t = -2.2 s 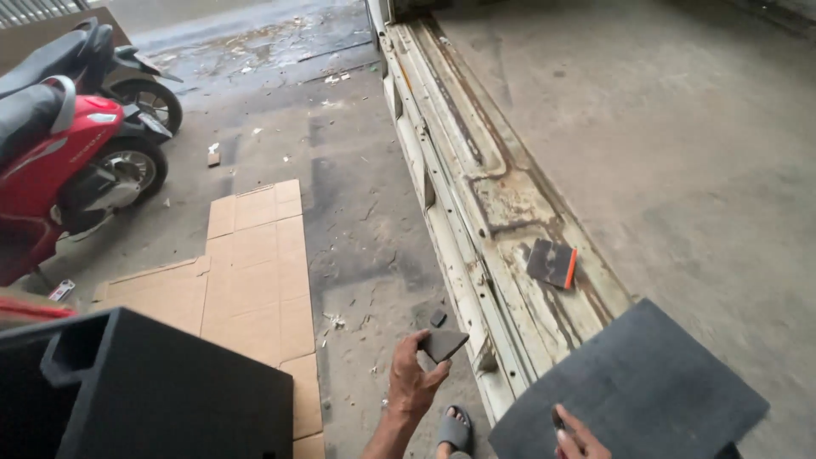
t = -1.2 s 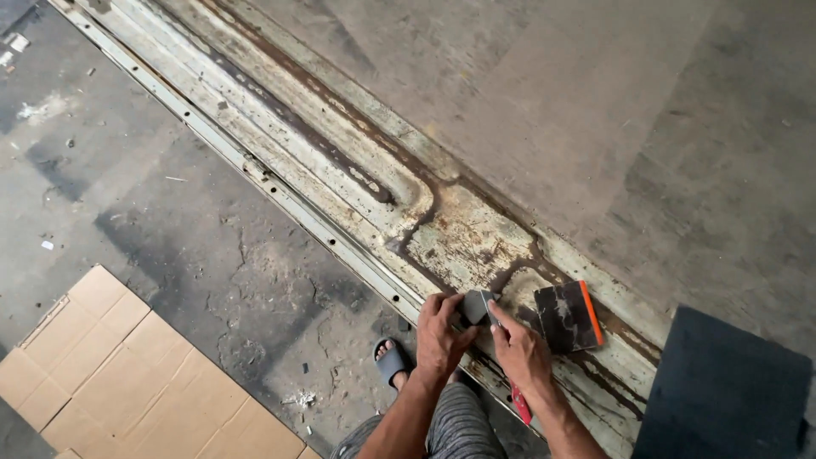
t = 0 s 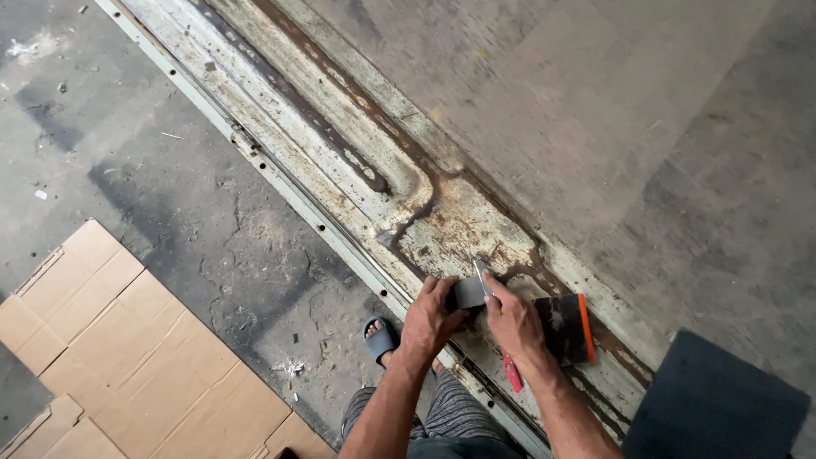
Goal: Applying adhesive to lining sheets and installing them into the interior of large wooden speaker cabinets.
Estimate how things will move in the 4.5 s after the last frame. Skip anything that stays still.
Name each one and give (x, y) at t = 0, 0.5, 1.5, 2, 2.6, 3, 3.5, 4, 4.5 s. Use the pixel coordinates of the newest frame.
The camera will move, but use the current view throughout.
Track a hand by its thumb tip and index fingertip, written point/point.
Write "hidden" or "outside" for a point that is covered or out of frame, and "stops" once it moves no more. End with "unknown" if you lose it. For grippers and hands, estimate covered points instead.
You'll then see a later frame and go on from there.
red utility knife: (498, 328) (499, 348) (512, 329) (511, 331) (510, 339) (505, 366) (499, 359) (523, 366) (504, 339)
left hand: (464, 318)/(456, 284) (463, 314)/(455, 283) (473, 329)/(460, 295) (470, 325)/(460, 291) (471, 327)/(461, 292) (472, 323)/(459, 290) (470, 324)/(459, 293) (476, 326)/(455, 298) (474, 322)/(455, 301)
right hand: (491, 309)/(489, 281) (492, 316)/(493, 287) (503, 315)/(499, 285) (504, 313)/(503, 284) (501, 313)/(499, 284) (495, 328)/(493, 298) (496, 324)/(498, 294) (500, 339)/(497, 305) (483, 317)/(481, 288)

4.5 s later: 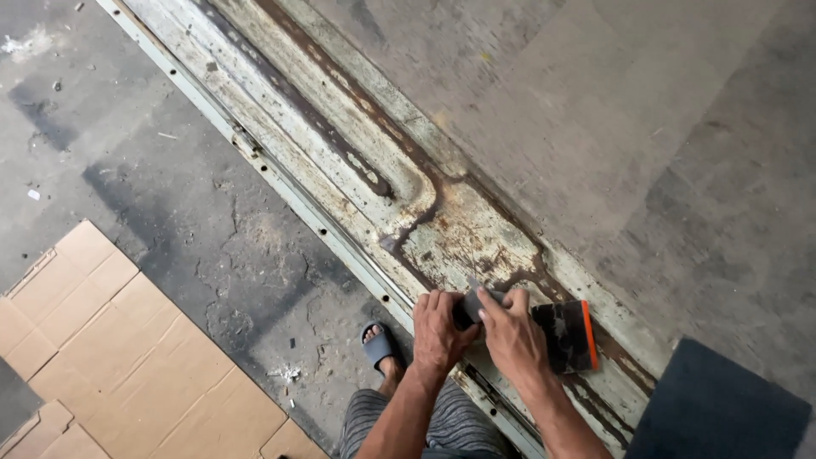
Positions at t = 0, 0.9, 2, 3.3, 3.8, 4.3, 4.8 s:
red utility knife: (507, 342) (516, 357) (508, 373) (519, 362) (517, 341) (518, 324) (538, 354)
right hand: (487, 319)/(484, 290) (492, 327)/(486, 297) (503, 343)/(497, 312) (498, 335)/(492, 302) (490, 310)/(481, 286) (510, 299)/(510, 272) (513, 323)/(516, 288)

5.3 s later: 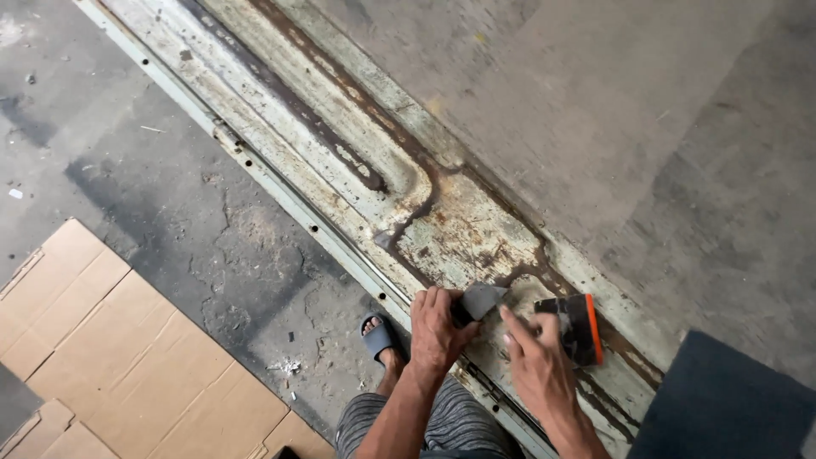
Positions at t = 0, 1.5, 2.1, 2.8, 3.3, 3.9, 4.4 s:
red utility knife: (534, 370) (513, 365) (522, 343) (515, 317) (501, 340) (520, 366) (513, 376)
right hand: (501, 335)/(493, 310) (494, 340)/(486, 305) (508, 317)/(507, 282) (507, 297)/(511, 266) (485, 322)/(476, 293) (509, 334)/(510, 298) (501, 330)/(498, 300)

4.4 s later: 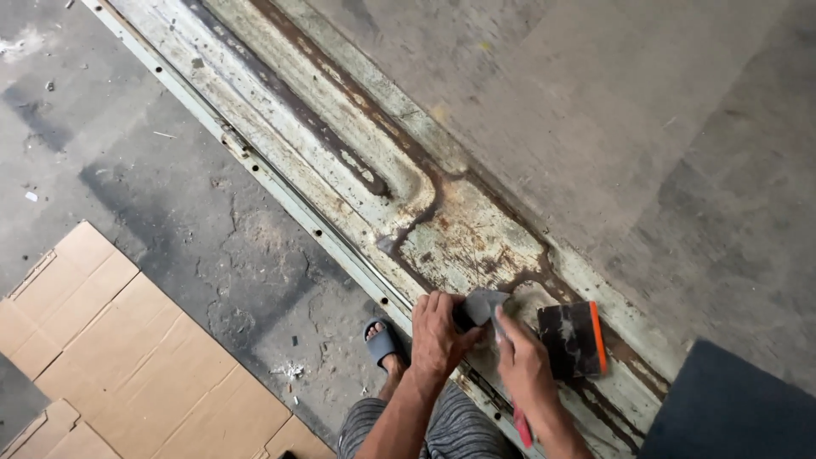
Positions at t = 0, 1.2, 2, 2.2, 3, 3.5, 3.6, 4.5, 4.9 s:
red utility knife: (513, 376) (527, 364) (533, 334) (529, 383) (531, 360) (511, 334) (529, 342) (531, 334) (515, 336)
right hand: (502, 330)/(500, 299) (519, 328)/(524, 295) (525, 299)/(534, 272) (525, 347)/(520, 318) (504, 345)/(504, 303) (493, 325)/(487, 287) (507, 322)/(501, 287) (523, 306)/(531, 270) (489, 325)/(482, 288)

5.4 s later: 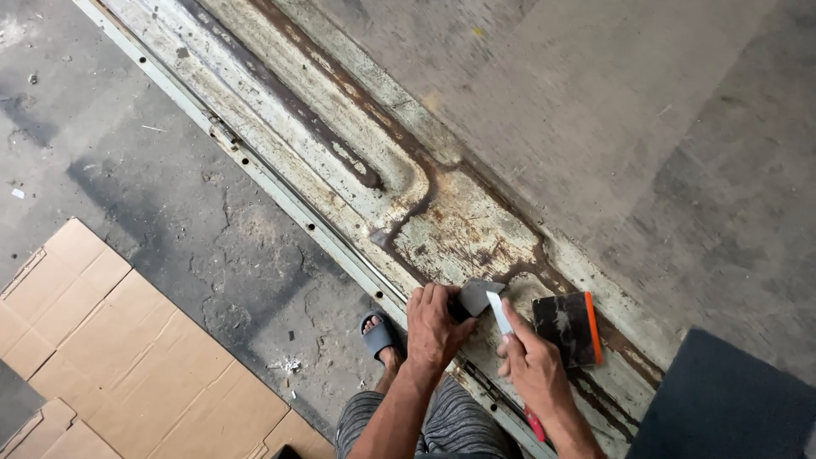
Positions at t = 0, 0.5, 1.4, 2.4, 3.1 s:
small gray sharpening stone: (476, 297) (476, 299) (473, 299) (505, 316) (588, 416)
red utility knife: (516, 366) (511, 341) (513, 337) (545, 445) outside
left hand: (474, 323)/(455, 296) (473, 322)/(456, 297) (474, 325)/(458, 295) (496, 344)/(456, 294) outside
right hand: (508, 337)/(508, 300) (504, 312)/(504, 279) (491, 310)/(484, 283) (552, 414)/(544, 399) outside

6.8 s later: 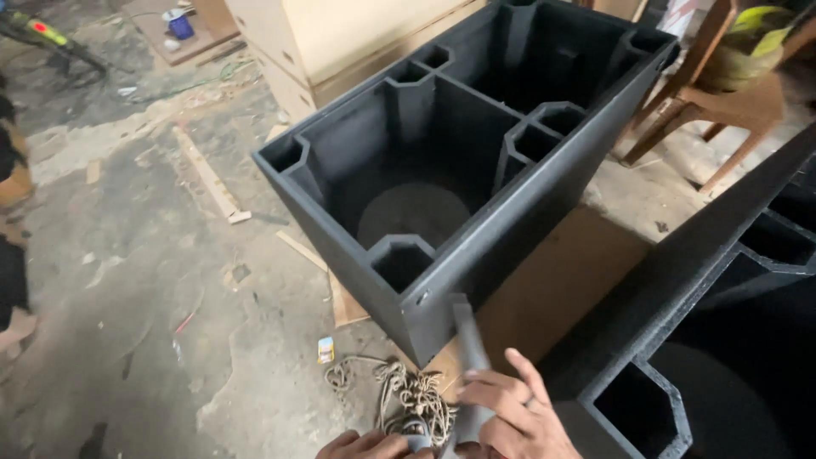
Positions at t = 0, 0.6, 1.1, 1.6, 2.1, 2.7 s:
red utility knife: (469, 450) (530, 404) (564, 349) (587, 340) (531, 302) (530, 305)
large dark lining sheet: (468, 376) (432, 339) (460, 316) (499, 275) (462, 286) (458, 303)
left hand: (421, 449)/(423, 454) (422, 295)/(429, 263) (488, 308)/(492, 294) (472, 289)/(465, 286) (478, 278)/(485, 280) (473, 275)/(473, 287)
right hand: (453, 443)/(492, 445) (487, 406)/(496, 399) (502, 337)/(522, 346) (522, 309)/(533, 310) (489, 282)/(493, 281) (491, 286)/(496, 292)

